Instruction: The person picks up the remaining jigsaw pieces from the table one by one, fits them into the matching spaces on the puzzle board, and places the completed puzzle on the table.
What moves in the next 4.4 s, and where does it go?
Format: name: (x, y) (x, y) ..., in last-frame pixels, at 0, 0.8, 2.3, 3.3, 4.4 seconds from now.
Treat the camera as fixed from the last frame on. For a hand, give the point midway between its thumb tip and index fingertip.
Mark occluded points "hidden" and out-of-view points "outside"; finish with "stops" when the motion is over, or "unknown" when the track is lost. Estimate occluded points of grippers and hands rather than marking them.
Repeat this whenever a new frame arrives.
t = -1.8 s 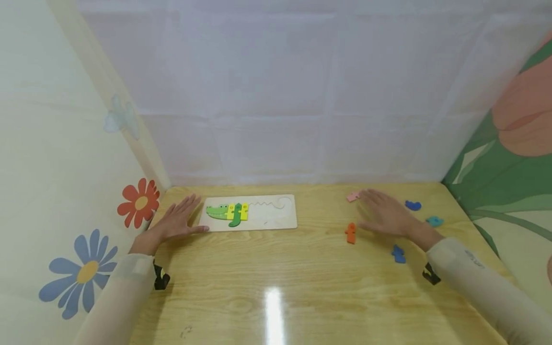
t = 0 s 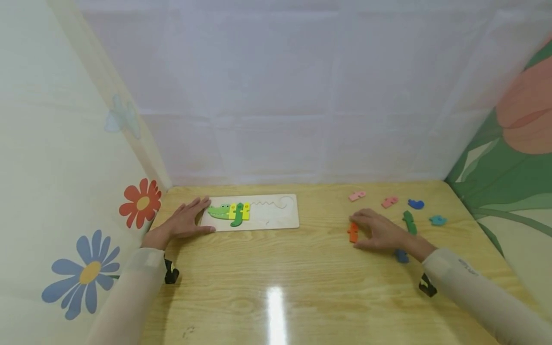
orange puzzle piece: (354, 233) (353, 232) (334, 216) (319, 211) (303, 209)
right hand: (342, 232) (342, 231) (324, 216) (308, 212) (293, 210)

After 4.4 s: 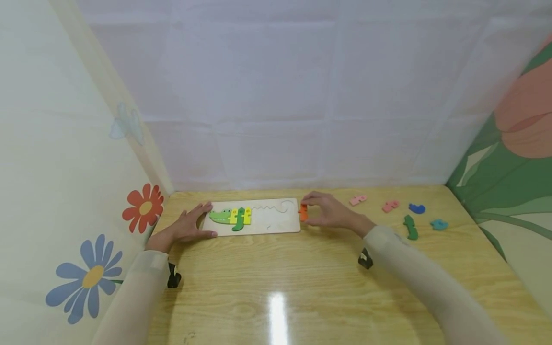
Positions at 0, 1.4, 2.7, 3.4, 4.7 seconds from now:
orange puzzle piece: (304, 213) (282, 211) (265, 213) (258, 214) (254, 216)
right hand: (293, 214) (270, 211) (254, 214) (247, 214) (244, 216)

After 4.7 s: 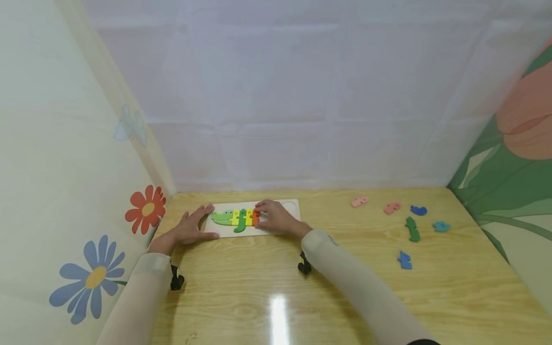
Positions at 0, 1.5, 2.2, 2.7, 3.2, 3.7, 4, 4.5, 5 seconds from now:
right hand: (245, 217) (246, 219) (254, 220) (262, 220) (275, 220) (287, 220) (295, 220) (306, 218) (316, 213)

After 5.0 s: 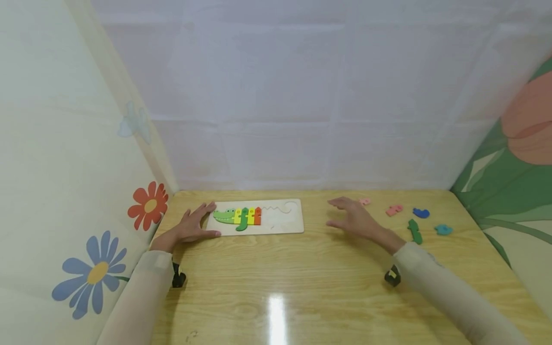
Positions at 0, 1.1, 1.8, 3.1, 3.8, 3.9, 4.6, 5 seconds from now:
light pink puzzle piece: (364, 202) (364, 202) (364, 202) (360, 203) (357, 203) (357, 203) (355, 204) (352, 206)
right hand: (318, 213) (341, 205) (350, 202) (351, 202) (348, 202) (348, 202) (344, 203) (343, 205)

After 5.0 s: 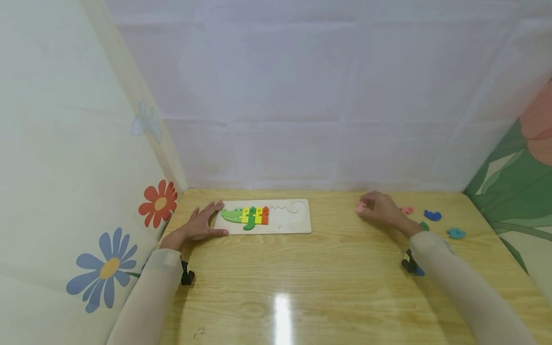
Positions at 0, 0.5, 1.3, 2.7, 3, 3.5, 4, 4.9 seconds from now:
light pink puzzle piece: (361, 207) (358, 208) (350, 208) (326, 206) (321, 206) (311, 207) (303, 209) (290, 212)
right hand: (351, 206) (348, 208) (341, 208) (315, 207) (310, 207) (300, 209) (292, 210) (279, 213)

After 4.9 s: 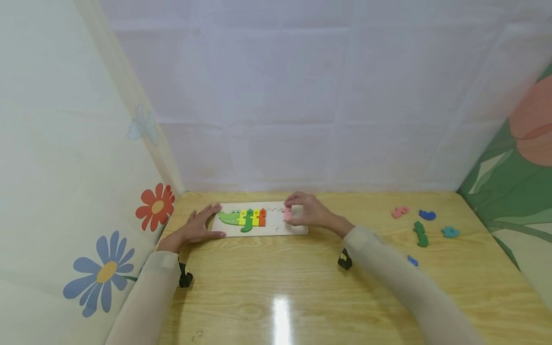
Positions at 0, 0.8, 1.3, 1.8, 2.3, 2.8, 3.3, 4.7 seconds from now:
light pink puzzle piece: (287, 214) (277, 216) (275, 216) (272, 217) stops
right hand: (276, 214) (266, 217) (263, 217) (260, 218) stops

